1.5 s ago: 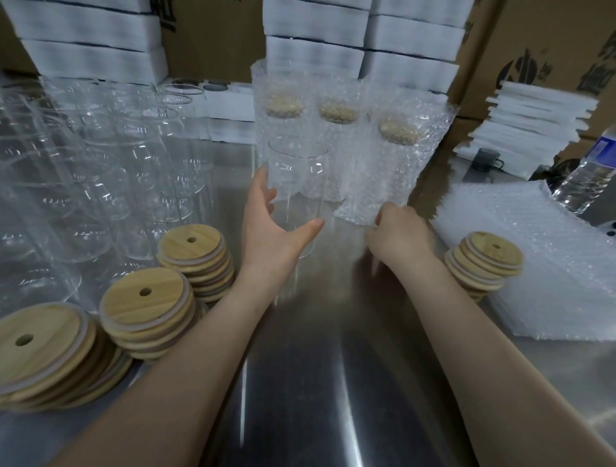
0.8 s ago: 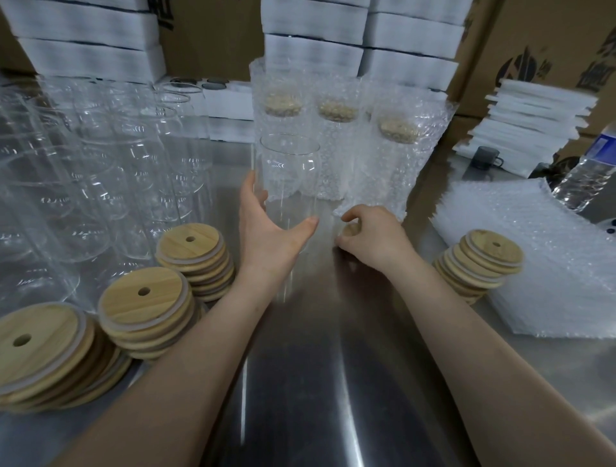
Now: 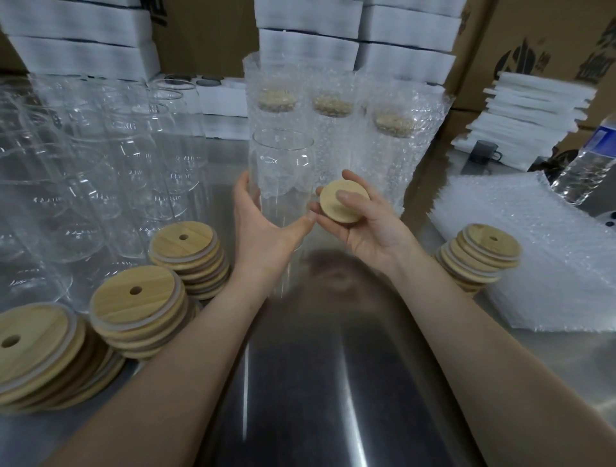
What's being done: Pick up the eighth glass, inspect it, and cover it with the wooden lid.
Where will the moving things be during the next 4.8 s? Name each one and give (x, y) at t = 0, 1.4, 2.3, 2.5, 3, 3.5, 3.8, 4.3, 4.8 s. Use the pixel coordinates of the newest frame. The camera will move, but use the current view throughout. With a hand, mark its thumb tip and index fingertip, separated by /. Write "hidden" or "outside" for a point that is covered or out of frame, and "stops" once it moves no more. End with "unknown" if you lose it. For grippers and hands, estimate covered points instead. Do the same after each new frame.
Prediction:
round wooden lid: (344, 200) (349, 200) (335, 191) (345, 196) (347, 193) stops
right hand: (333, 196)/(337, 177) (327, 205)/(342, 178) (343, 177)/(334, 173) (356, 168)/(345, 185) (330, 199)/(345, 171) (353, 176)/(343, 171) (347, 185)/(341, 166) (330, 192)/(341, 167) (351, 172)/(344, 165)

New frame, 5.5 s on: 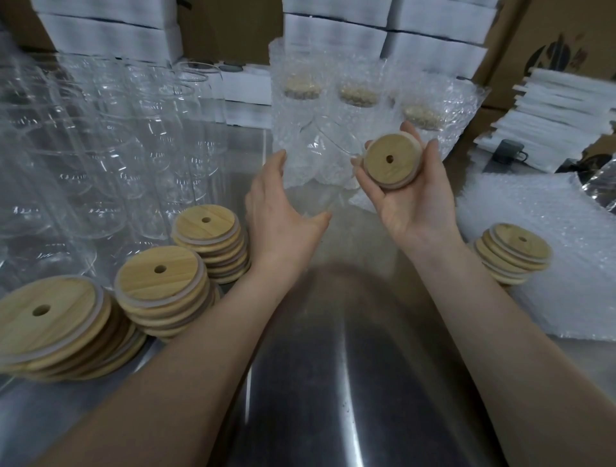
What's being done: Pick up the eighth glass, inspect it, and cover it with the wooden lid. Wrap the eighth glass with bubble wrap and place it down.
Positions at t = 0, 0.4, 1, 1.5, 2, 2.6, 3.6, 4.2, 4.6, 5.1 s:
clear glass tumbler: (313, 173) (324, 178) (331, 179) (325, 179) (319, 174) (303, 173) (303, 177) (302, 175) (296, 177) (296, 177)
round wooden lid: (392, 160) (393, 149) (373, 156) (361, 155) (349, 141) (311, 121) (309, 123) (308, 123) (300, 122) (300, 122)
bubble wrap pouch: (554, 248) (554, 248) (554, 248) (554, 248) (554, 248) (554, 248) (556, 234) (549, 230) (481, 214) (396, 200)
left hand: (331, 211)/(280, 153) (322, 219)/(295, 151) (318, 220)/(302, 145) (313, 219)/(298, 145) (328, 213)/(284, 147) (328, 198)/(268, 154) (331, 199)/(271, 158) (331, 201)/(262, 154) (321, 201)/(259, 131) (367, 198)/(353, 163)
right hand: (425, 141)/(395, 128) (410, 131)/(391, 115) (374, 147)/(362, 124) (366, 151)/(350, 125) (410, 155)/(390, 156) (415, 170)/(424, 196) (479, 192)/(484, 194) (501, 168)/(510, 159) (432, 128)/(427, 121) (396, 142)/(397, 138)

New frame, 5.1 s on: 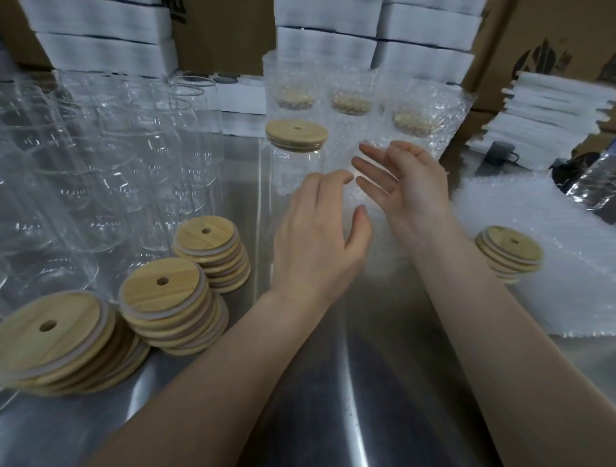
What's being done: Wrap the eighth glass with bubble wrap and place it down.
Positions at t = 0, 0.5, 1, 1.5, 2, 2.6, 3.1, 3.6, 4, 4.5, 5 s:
clear glass tumbler: (294, 185) (294, 185) (294, 185) (294, 185) (294, 185) (294, 185) (303, 169) (364, 147) (385, 161) (392, 159) (378, 166)
round wooden lid: (295, 134) (295, 134) (295, 134) (295, 134) (295, 134) (295, 134) (318, 121) (431, 83) (438, 94) (450, 98) (428, 106)
bubble wrap pouch: (390, 207) (371, 200) (376, 218) (370, 222) (368, 231) (361, 221) (348, 222) (360, 219) (356, 222) (364, 212) (357, 205)
left hand: (363, 205)/(347, 171) (339, 236)/(349, 204) (341, 209)/(335, 196) (360, 243)/(326, 226) (337, 234)/(341, 195) (337, 242)/(340, 257) (348, 222)/(338, 248) (328, 211)/(326, 239) (314, 201)/(313, 228) (311, 180)/(325, 220) (371, 223)/(311, 166)
right hand: (389, 149)/(390, 146) (370, 172)/(375, 151) (351, 247)/(339, 219) (380, 196)/(368, 186) (377, 215)/(352, 190) (360, 162)/(353, 125) (288, 164)/(322, 107) (403, 106)/(412, 89) (394, 125)/(429, 93) (400, 126)/(447, 100) (382, 136)/(428, 104)

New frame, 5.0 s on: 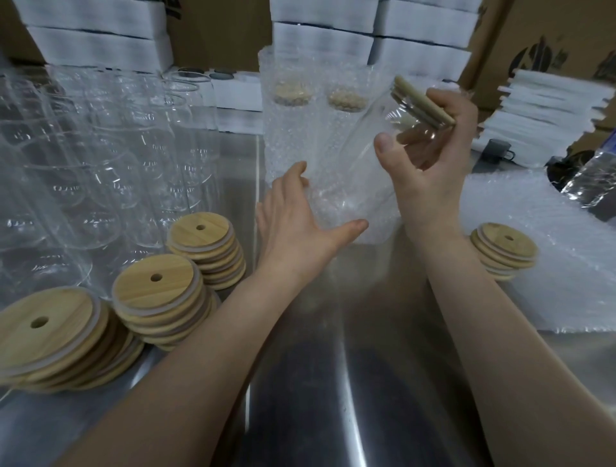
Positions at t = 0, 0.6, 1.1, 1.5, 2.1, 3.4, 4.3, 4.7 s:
clear glass tumbler: (373, 162) (342, 167) (368, 154) (356, 160) (339, 182) (332, 196) (331, 202) (328, 201)
round wooden lid: (423, 102) (363, 119) (407, 95) (383, 100) (348, 127) (338, 142) (337, 151) (329, 145)
bubble wrap pouch: (351, 200) (333, 199) (347, 185) (341, 193) (341, 197) (336, 173) (333, 188) (328, 188)
left hand: (366, 219)/(307, 163) (363, 199)/(301, 151) (340, 233)/(290, 161) (361, 221)/(314, 174) (353, 213)/(322, 180) (354, 207)/(316, 165) (306, 134)/(289, 152) (287, 147)/(272, 133)
right hand: (377, 132)/(423, 100) (330, 165)/(365, 113) (362, 138)/(410, 85) (346, 146)/(387, 87) (321, 169)/(347, 119) (417, 107)/(424, 76) (378, 119)/(389, 142) (365, 142)/(377, 136)

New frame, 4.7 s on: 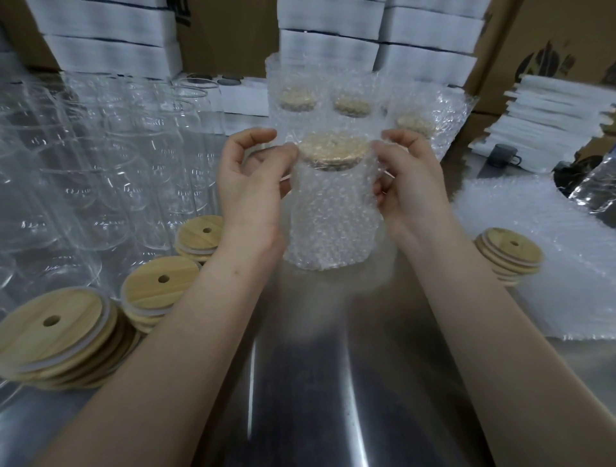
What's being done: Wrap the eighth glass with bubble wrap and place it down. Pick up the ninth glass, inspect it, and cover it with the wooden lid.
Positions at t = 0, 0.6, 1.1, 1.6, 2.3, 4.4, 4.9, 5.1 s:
clear glass tumbler: (332, 205) (332, 198) (340, 188) (351, 176) (359, 167) hidden (362, 167) (362, 167)
round wooden lid: (334, 150) (338, 141) (347, 128) (357, 116) (365, 112) hidden (366, 118) (366, 118)
bubble wrap pouch: (333, 193) (333, 190) (341, 179) (352, 165) (360, 157) hidden (364, 158) (364, 158)
clear glass tumbler: hidden hidden hidden hidden hidden (265, 84) (340, 201) (335, 207)
left hand: (292, 153)/(279, 138) (307, 161)/(305, 139) (329, 202)/(337, 137) (352, 182)/(345, 124) (352, 177)/(354, 130) (318, 214)/(329, 219) (290, 210)/(305, 204) (285, 207)/(299, 201)
right hand: (369, 148)/(382, 142) (314, 157)/(328, 152) (313, 160)/(360, 121) (339, 147)/(383, 108) (365, 143)/(389, 114) (310, 58)/(328, 53) (360, 152)/(370, 128) (347, 165)/(362, 141)

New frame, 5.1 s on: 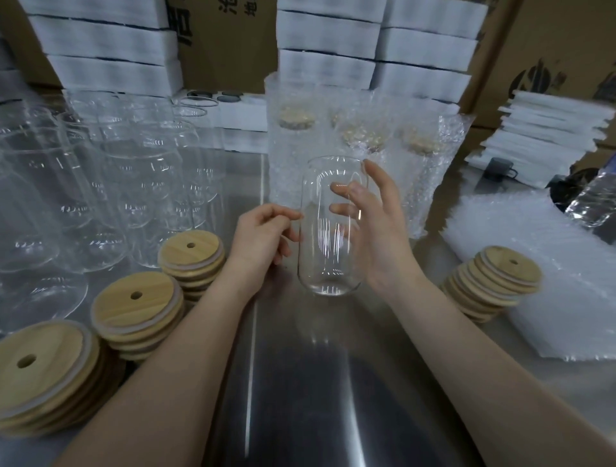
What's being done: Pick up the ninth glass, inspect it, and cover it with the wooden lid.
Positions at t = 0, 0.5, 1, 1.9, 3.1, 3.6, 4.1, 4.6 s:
clear glass tumbler: (333, 226) (331, 224) (330, 217) (314, 207) (305, 198) (316, 203) (296, 203) (313, 200)
left hand: (283, 225)/(297, 218) (292, 218)/(303, 216) (345, 228)/(310, 190) (307, 210)/(298, 194) (292, 192)/(320, 198) (286, 209)/(287, 196) (298, 207)/(308, 202) (288, 199)/(284, 192)
right hand: (345, 185)/(359, 161) (341, 189)/(357, 171) (352, 180)/(355, 171) (331, 209)/(319, 210) (324, 204)/(291, 210) (307, 219)/(321, 197) (327, 214)/(325, 187) (315, 217)/(325, 205)

